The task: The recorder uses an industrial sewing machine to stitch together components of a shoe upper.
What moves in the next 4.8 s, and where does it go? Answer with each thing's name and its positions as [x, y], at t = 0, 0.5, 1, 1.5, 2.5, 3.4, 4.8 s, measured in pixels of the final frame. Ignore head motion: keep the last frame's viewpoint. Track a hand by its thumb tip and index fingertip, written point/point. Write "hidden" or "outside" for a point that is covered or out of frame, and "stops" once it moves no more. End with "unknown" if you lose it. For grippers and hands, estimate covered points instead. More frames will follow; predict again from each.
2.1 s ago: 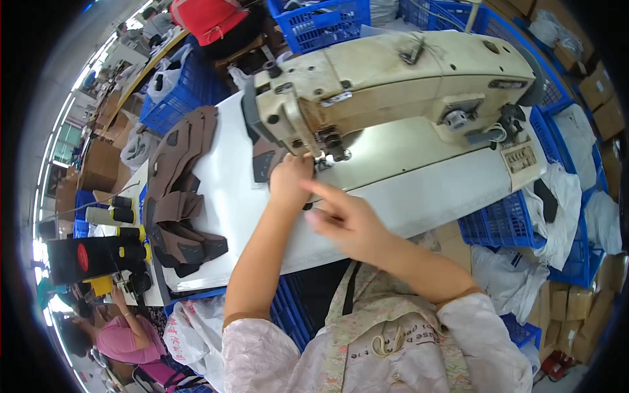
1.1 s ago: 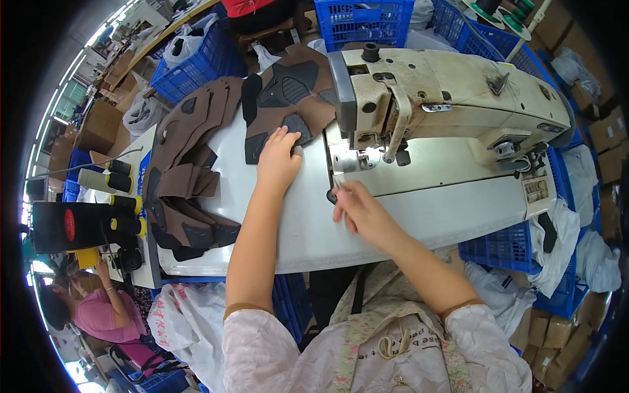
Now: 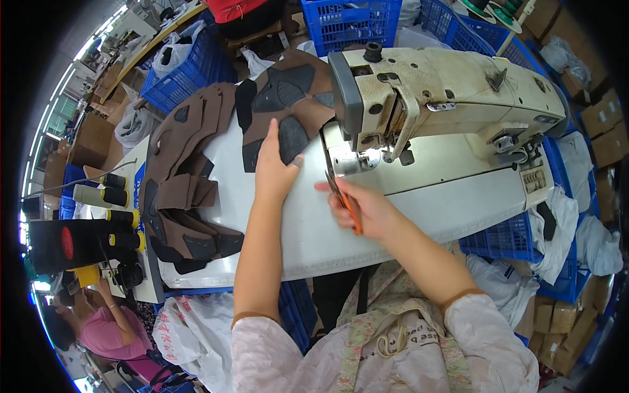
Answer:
brown shoe upper with black patches: [289, 104] [336, 12] [188, 153] [213, 256] [216, 255] [214, 266] [184, 250]
orange thread snips: [346, 203] [350, 221] [322, 239] [289, 260] [271, 251] [265, 255] [256, 373]
left hand: [299, 156]/[268, 119] [264, 30]/[261, 26] [124, 275]/[115, 247] [207, 326]/[198, 310] [213, 329]/[204, 314] [219, 333]/[208, 317] [172, 268]/[165, 257]
right hand: [344, 174]/[324, 184] [342, 199]/[319, 214] [366, 287]/[337, 285] [290, 277]/[285, 257] [275, 267]/[271, 247] [278, 265]/[277, 249] [273, 366]/[259, 371]

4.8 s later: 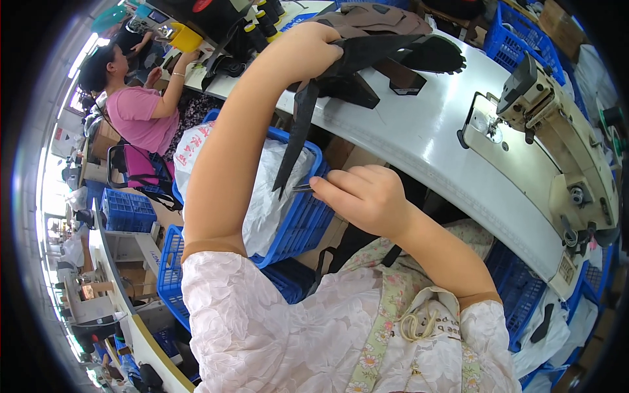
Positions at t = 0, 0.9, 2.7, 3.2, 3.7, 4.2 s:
orange thread snips: [307, 188] [293, 189] [381, 200] [487, 197] [569, 255] [564, 264]
brown shoe upper with black patches: [366, 18] [366, 18] [366, 18] [367, 19] [347, 28] [422, 36]
left hand: [339, 53]/[332, 48] [338, 53]/[331, 52] [212, 258]/[202, 260] [357, 41]/[345, 26] [297, 8]/[290, 2] outside
right hand: [326, 197]/[319, 183] [315, 197]/[303, 188] [385, 206]/[390, 188] [464, 201]/[477, 187] [556, 263]/[561, 252] [549, 270]/[557, 258]

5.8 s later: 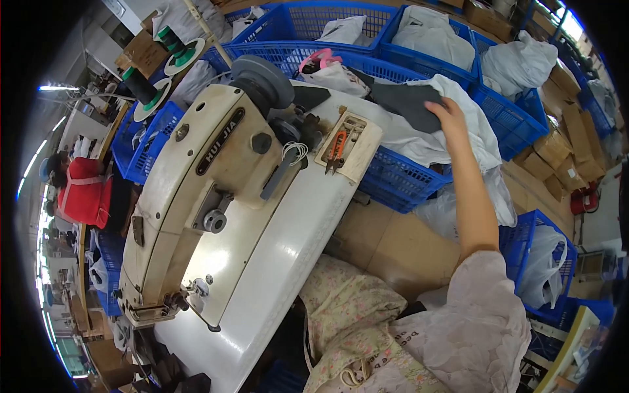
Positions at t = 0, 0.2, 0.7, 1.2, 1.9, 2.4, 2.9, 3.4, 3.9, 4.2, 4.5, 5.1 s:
brown shoe upper with black patches: [147, 365] [148, 369] [149, 374] [159, 380] outside [251, 363] [246, 353] [253, 345] [249, 332] [249, 332] [247, 328] [245, 328]
stack of black fabric pieces: [408, 103] [346, 104] [337, 106] [340, 105] [346, 111] stops
single black fabric piece: hidden hidden hidden hidden hidden [300, 311] [296, 280] [302, 260] [291, 255] [230, 298] [225, 292] [222, 293]
left hand: [141, 391]/[138, 390] [142, 391]/[140, 390] [141, 392]/[137, 390] outside/[138, 391] [190, 384]/[168, 365] [241, 316]/[227, 317] [234, 353]/[218, 325] [240, 347]/[232, 320] [238, 321]/[227, 300] [239, 323]/[225, 304] stops
right hand: [426, 104]/[429, 100] [365, 97]/[370, 94] [340, 119]/[342, 92] [341, 109]/[346, 86] [344, 282]/[305, 257] [305, 319]/[290, 308] [293, 286]/[290, 280] [296, 262]/[291, 260] [294, 280]/[282, 240] [240, 311]/[228, 294] [236, 301]/[226, 291] [235, 297]/[224, 293]

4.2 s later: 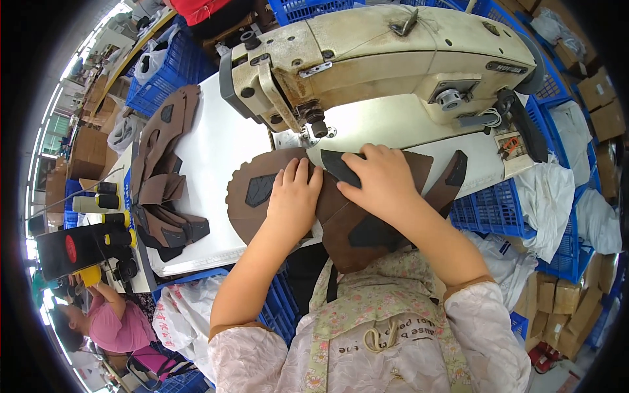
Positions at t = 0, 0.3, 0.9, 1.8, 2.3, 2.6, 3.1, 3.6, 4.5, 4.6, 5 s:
brown shoe upper with black patches: [346, 216] [343, 212] [341, 211] [334, 201] [333, 200] [333, 203] [333, 200] [333, 200] [329, 198] [328, 199] [322, 193]
single black fabric piece: [346, 167] [329, 157] [325, 155] [322, 149] [321, 145] [320, 145] [322, 144] [322, 142] stops
left hand: [308, 197]/[315, 167] [309, 199]/[314, 165] [307, 200]/[315, 163] [301, 183]/[314, 149] [303, 180]/[314, 149] unknown
right hand: [342, 187]/[347, 162] [333, 175]/[332, 157] [337, 170]/[328, 158] unknown

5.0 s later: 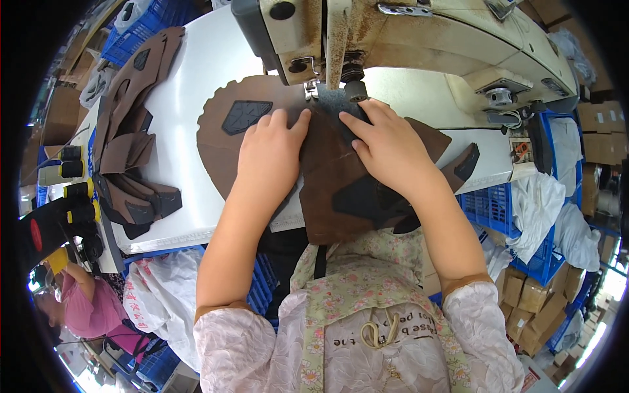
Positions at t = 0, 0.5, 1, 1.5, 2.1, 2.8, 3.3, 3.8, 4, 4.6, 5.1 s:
brown shoe upper with black patches: [325, 165] [322, 160] [319, 157] [312, 154] [311, 145] [315, 136] [318, 129] [318, 122] [319, 124] [314, 129] [310, 128]
single black fabric piece: [337, 102] [337, 102] [335, 104] [334, 105] [329, 104] [327, 100] [325, 100] [327, 100] [327, 101] [324, 95] [351, 86]
left hand: [282, 145]/[306, 112] [277, 143]/[300, 109] [305, 131]/[293, 98] [301, 129]/[291, 96] [293, 147]/[294, 117] [303, 142]/[303, 113] [303, 126]/[297, 99] [303, 120]/[299, 92] [305, 120]/[302, 92] [296, 115]/[296, 94] [292, 115]/[296, 93]
right hand: [358, 140]/[346, 114] [358, 138]/[343, 115] [345, 141]/[339, 121] [327, 153]/[333, 124] [322, 144]/[332, 124] [330, 136]/[333, 110] [329, 118]/[335, 103] [330, 109]/[330, 89] [331, 112]/[333, 94] [329, 128]/[343, 110] [321, 132]/[341, 121]

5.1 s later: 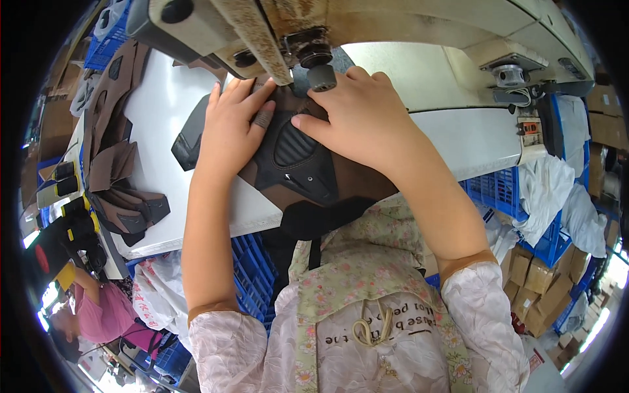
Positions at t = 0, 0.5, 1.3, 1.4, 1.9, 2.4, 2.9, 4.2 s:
single black fabric piece: [332, 67] [335, 63] [339, 71] [339, 72] [333, 75] [340, 74] [346, 74] hidden
left hand: [270, 105]/[273, 81] [267, 105]/[264, 80] [285, 111]/[266, 83] [285, 110]/[266, 83] [284, 113]/[261, 87] [283, 110]/[265, 83] [271, 104]/[269, 85] [265, 110]/[257, 86]
right hand: [301, 122]/[325, 107] [309, 132]/[319, 103] [337, 72]/[352, 57] [340, 77]/[356, 69] [339, 83]/[357, 78] [337, 83]/[356, 73] [309, 151]/[323, 114] [305, 120]/[321, 103]

